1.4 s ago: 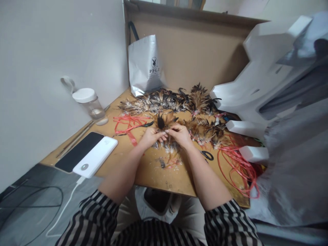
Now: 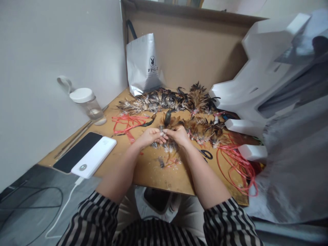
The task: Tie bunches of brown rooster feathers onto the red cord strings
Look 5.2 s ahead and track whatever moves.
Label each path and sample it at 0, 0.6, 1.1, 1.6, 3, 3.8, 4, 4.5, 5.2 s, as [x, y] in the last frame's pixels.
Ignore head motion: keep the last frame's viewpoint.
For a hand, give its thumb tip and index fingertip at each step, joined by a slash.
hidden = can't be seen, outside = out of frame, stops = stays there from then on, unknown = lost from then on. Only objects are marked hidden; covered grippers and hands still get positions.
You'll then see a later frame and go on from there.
brown feather bunch with dark plume: [169, 124] [166, 125] [160, 119] [145, 110] [158, 120] [158, 120] [160, 121] [163, 121] [158, 120]
short red cord strip: [131, 139] [131, 139] [131, 139] [138, 151] [162, 133] [161, 133] [162, 134] [162, 138] [159, 134]
left hand: [166, 134]/[167, 138] [167, 137]/[165, 140] [162, 129]/[162, 132] [149, 119]/[151, 120] [160, 129]/[162, 129] [161, 129]/[162, 130] [163, 130]/[163, 131] [165, 132]/[165, 133] [161, 128]/[160, 130]
right hand: [165, 130]/[167, 134] [163, 132]/[166, 135] [167, 125]/[166, 129] [141, 154]/[144, 152] [164, 139]/[163, 140] [169, 130]/[168, 130] [170, 129]/[169, 129] [167, 131]/[167, 133] [170, 130]/[171, 132]

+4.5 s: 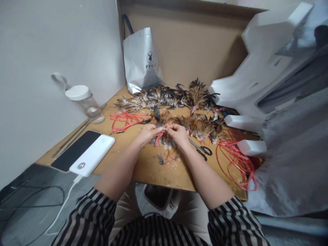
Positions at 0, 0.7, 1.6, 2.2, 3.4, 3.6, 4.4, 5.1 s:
brown feather bunch with dark plume: [161, 118] [157, 117] [164, 132] [159, 118] [163, 123] [164, 123] [162, 122] [166, 133]
short red cord strip: [160, 135] [157, 130] [162, 149] stops
left hand: [163, 129]/[164, 130] [160, 125]/[159, 127] [159, 141]/[162, 140] [159, 128]/[161, 127] [166, 132]/[165, 134] [166, 133]/[166, 135] [164, 131]/[161, 136] [167, 139]/[165, 143]
right hand: [166, 128]/[166, 130] [169, 127]/[170, 128] [187, 120]/[189, 121] [174, 124]/[176, 125] [170, 127]/[170, 127] [171, 127]/[171, 127] [168, 131]/[166, 129] [169, 131]/[168, 134]

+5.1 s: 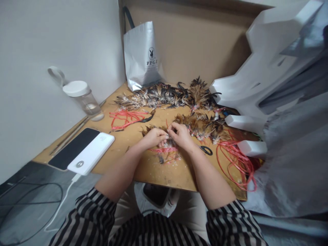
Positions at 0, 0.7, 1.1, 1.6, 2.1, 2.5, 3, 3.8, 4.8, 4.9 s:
brown feather bunch with dark plume: [167, 133] [182, 127] [165, 117] [166, 130] [174, 119] [174, 122] [174, 121] [172, 121] [164, 125] [164, 125]
left hand: [168, 138]/[166, 142] [171, 134]/[169, 139] [163, 125]/[164, 127] [166, 137]/[165, 141] [166, 127]/[167, 127] [166, 130]/[167, 130] [168, 132]/[169, 132] [166, 127]/[169, 128] [168, 135]/[166, 134] [168, 135]/[166, 134]
right hand: [169, 130]/[169, 133] [172, 127]/[171, 131] [166, 128]/[166, 129] [168, 131]/[168, 132] [169, 126]/[170, 126] [170, 128]/[170, 128] unknown

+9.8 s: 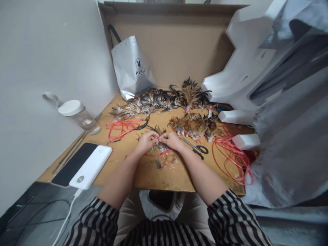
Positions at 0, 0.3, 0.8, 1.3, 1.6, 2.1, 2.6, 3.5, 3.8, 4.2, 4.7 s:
brown feather bunch with dark plume: [158, 133] [158, 133] [158, 133] [158, 133] [158, 133] [159, 132] [159, 132] [156, 125] [160, 128] [163, 124] [157, 125]
left hand: [157, 140]/[159, 138] [157, 140]/[158, 139] [157, 139]/[159, 138] [156, 139]/[158, 139] [157, 139]/[158, 139] [155, 138]/[156, 139] [154, 138]/[155, 140] [153, 130]/[151, 130] [158, 135]/[157, 135] [159, 134]/[159, 134] [159, 136]/[156, 137]
right hand: [159, 140]/[159, 141] [160, 141]/[159, 141] [160, 140]/[158, 139] [159, 140]/[159, 140] [160, 139]/[160, 140] [163, 137]/[161, 138] [163, 137]/[163, 137] [167, 126]/[167, 128] [163, 128]/[161, 131] [164, 129]/[165, 131] [159, 132]/[161, 135]

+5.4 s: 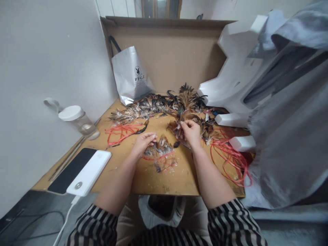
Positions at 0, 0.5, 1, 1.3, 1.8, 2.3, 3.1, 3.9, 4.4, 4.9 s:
brown feather bunch with dark plume: [179, 122] [180, 127] [177, 128] stops
short red cord strip: [160, 157] [160, 157] [160, 157] [160, 157] [160, 157] [161, 165] [159, 167] stops
left hand: [155, 136]/[156, 135] [156, 136]/[156, 136] [151, 134]/[152, 133] [146, 131]/[147, 132] [145, 139]/[146, 141] [153, 164]/[152, 163] [146, 138]/[146, 139] [144, 140]/[145, 143] [143, 139]/[144, 140] [141, 139]/[141, 141]
right hand: [181, 122]/[180, 127] [181, 134]/[181, 138] [186, 123]/[185, 126] [172, 129]/[171, 131] [170, 139]/[172, 141] [168, 141]/[171, 142] [167, 136]/[166, 136] [162, 150]/[164, 151] [160, 137]/[162, 140] [160, 140]/[162, 142]

